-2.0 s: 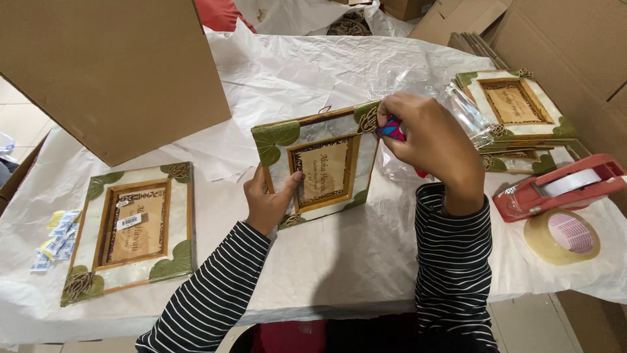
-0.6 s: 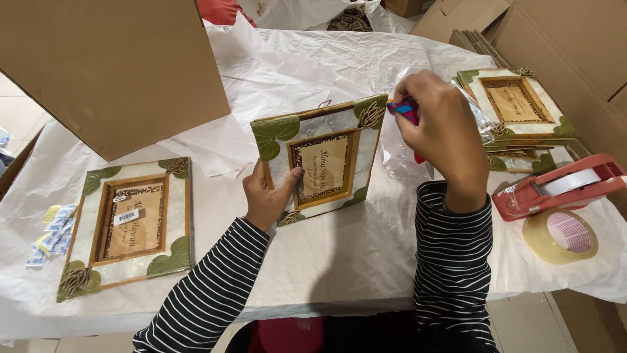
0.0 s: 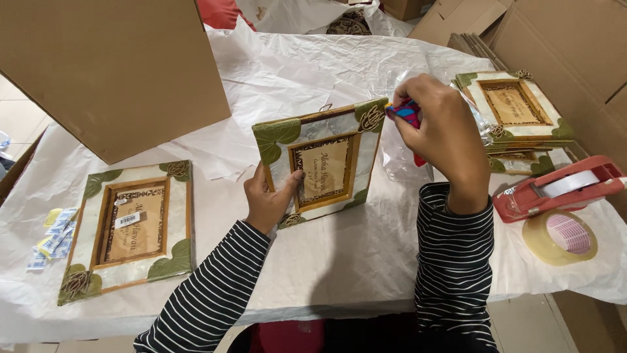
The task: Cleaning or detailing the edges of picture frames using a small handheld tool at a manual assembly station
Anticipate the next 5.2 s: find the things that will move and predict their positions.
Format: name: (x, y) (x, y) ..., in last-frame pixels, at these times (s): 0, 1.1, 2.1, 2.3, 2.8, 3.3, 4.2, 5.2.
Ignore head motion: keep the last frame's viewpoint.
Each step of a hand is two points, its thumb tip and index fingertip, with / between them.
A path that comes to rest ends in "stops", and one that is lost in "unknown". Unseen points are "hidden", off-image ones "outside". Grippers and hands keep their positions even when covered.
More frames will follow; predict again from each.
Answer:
multicolored cleaning cloth: (407, 116) (403, 155) (396, 165) (394, 165) (391, 166) (397, 143) (334, 147) (368, 139)
right hand: (396, 119)/(397, 106) (390, 158)/(371, 134) (383, 172)/(360, 139) (382, 172)/(358, 138) (378, 175)/(358, 144) (376, 152)/(364, 126) (313, 126)/(310, 117) (345, 122)/(347, 115)

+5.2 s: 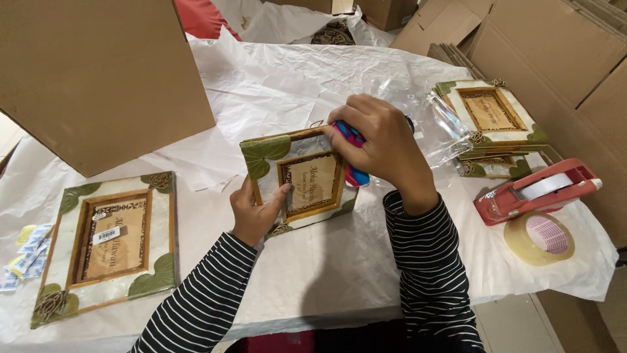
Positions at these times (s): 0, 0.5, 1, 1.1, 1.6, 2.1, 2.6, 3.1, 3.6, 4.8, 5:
multicolored cleaning cloth: (351, 147) (367, 141) (362, 155) (363, 155) (396, 129) (363, 126) (379, 128) (381, 120) (373, 145) (366, 152) (376, 133)
right hand: (327, 131)/(330, 124) (343, 123)/(347, 118) (335, 111)/(347, 129) (337, 106)/(353, 130) (387, 85)/(397, 112) (341, 104)/(355, 119) (358, 93)/(380, 116) (370, 81)/(373, 104) (367, 98)/(374, 128) (347, 100)/(365, 127) (365, 91)/(364, 117)

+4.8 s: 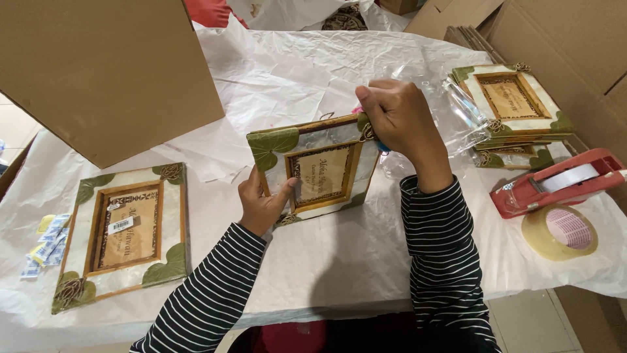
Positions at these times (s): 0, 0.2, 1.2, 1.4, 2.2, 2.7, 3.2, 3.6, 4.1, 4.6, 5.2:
multicolored cleaning cloth: (379, 143) (390, 123) (355, 115) (359, 112) (366, 112) (346, 137) (345, 139) (349, 137) (355, 137) (371, 132) (362, 134)
right hand: (359, 89)/(378, 117) (379, 78)/(378, 106) (333, 108)/(343, 111) (336, 102)/(343, 106) (350, 98)/(348, 92) (337, 127)/(330, 119) (325, 134)/(329, 131) (326, 130)/(334, 128) (343, 126)/(349, 127) (365, 102)/(362, 103) (334, 126)/(335, 124)

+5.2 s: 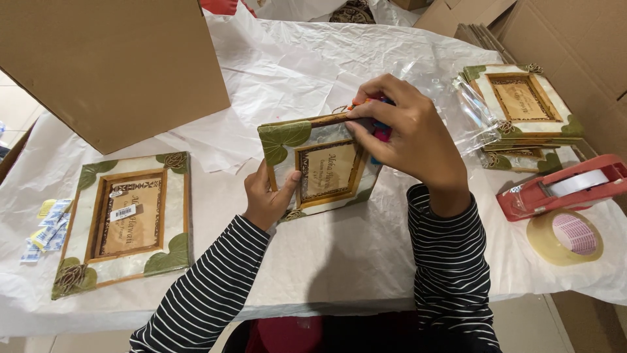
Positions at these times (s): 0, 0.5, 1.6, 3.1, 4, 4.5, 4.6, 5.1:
picture frame with green leaf corners: (328, 169) (329, 168) (329, 169) (315, 161) stops
multicolored cleaning cloth: (377, 128) (380, 129) (379, 123) (306, 179) (318, 158) (329, 165) (331, 175) (331, 205)
left hand: (296, 174)/(288, 156) (297, 175)/(287, 155) (297, 175)/(287, 156) (280, 152)/(281, 145) (297, 154)/(285, 145) (295, 162)/(281, 147) stops
right hand: (348, 120)/(350, 117) (343, 119)/(351, 116) (347, 120)/(352, 120) (301, 169)/(298, 166) (315, 137)/(314, 139) (336, 156)/(334, 160) (336, 162)/(335, 163) (317, 186)/(315, 180)

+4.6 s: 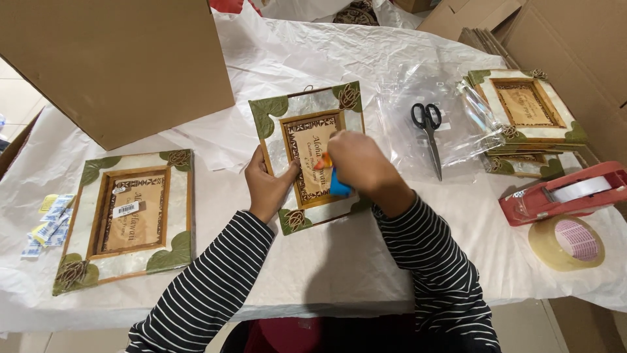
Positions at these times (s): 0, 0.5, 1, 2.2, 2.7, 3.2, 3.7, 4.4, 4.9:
multicolored cleaning cloth: (334, 175) (333, 205) (321, 130) (322, 217) (352, 215) (342, 162) (320, 151) (310, 157) (313, 197)
left hand: (299, 161)/(283, 145) (298, 158)/(284, 144) (297, 154)/(287, 143) (289, 145)/(286, 145) (302, 154)/(288, 144) (305, 154)/(291, 145) (305, 154)/(291, 144) (287, 146)/(287, 146) (285, 149)/(286, 151)
right hand: (339, 161)/(338, 162) (319, 185)/(318, 179) (325, 146)/(333, 139) (308, 212)/(311, 201) (324, 193)/(338, 184) (335, 162)/(336, 147) (327, 130)/(323, 123) (307, 159)/(295, 144) (305, 187)/(304, 189)

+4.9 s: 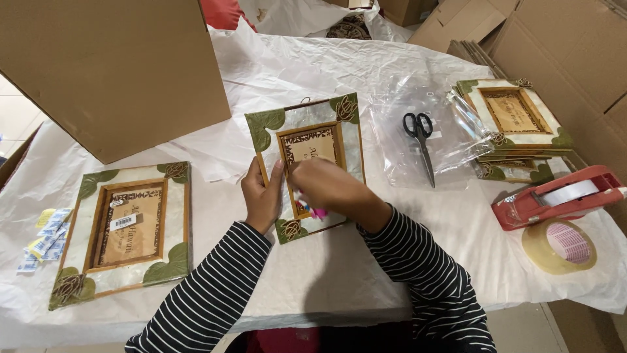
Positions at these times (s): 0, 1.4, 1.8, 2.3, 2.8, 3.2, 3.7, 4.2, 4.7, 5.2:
multicolored cleaning cloth: (309, 207) (316, 151) (301, 177) (311, 225) (315, 189) (317, 158) (328, 207) (310, 223) (302, 200) (300, 159)
left hand: (279, 160)/(280, 162) (300, 166)/(282, 154) (293, 162)/(281, 156) (285, 159)/(280, 154) (286, 158)/(282, 159) (293, 157)/(283, 161) (295, 162)/(282, 156) (291, 161)/(282, 158) (289, 159)/(282, 155) (282, 158)/(281, 157)
right hand: (300, 198)/(299, 199) (321, 133)/(320, 132) (293, 161)/(286, 154) (311, 213)/(306, 207) (317, 197)/(329, 184) (318, 168)/(313, 139) (329, 200)/(338, 196) (312, 226)/(303, 207) (307, 218)/(296, 195) (306, 191)/(288, 157)

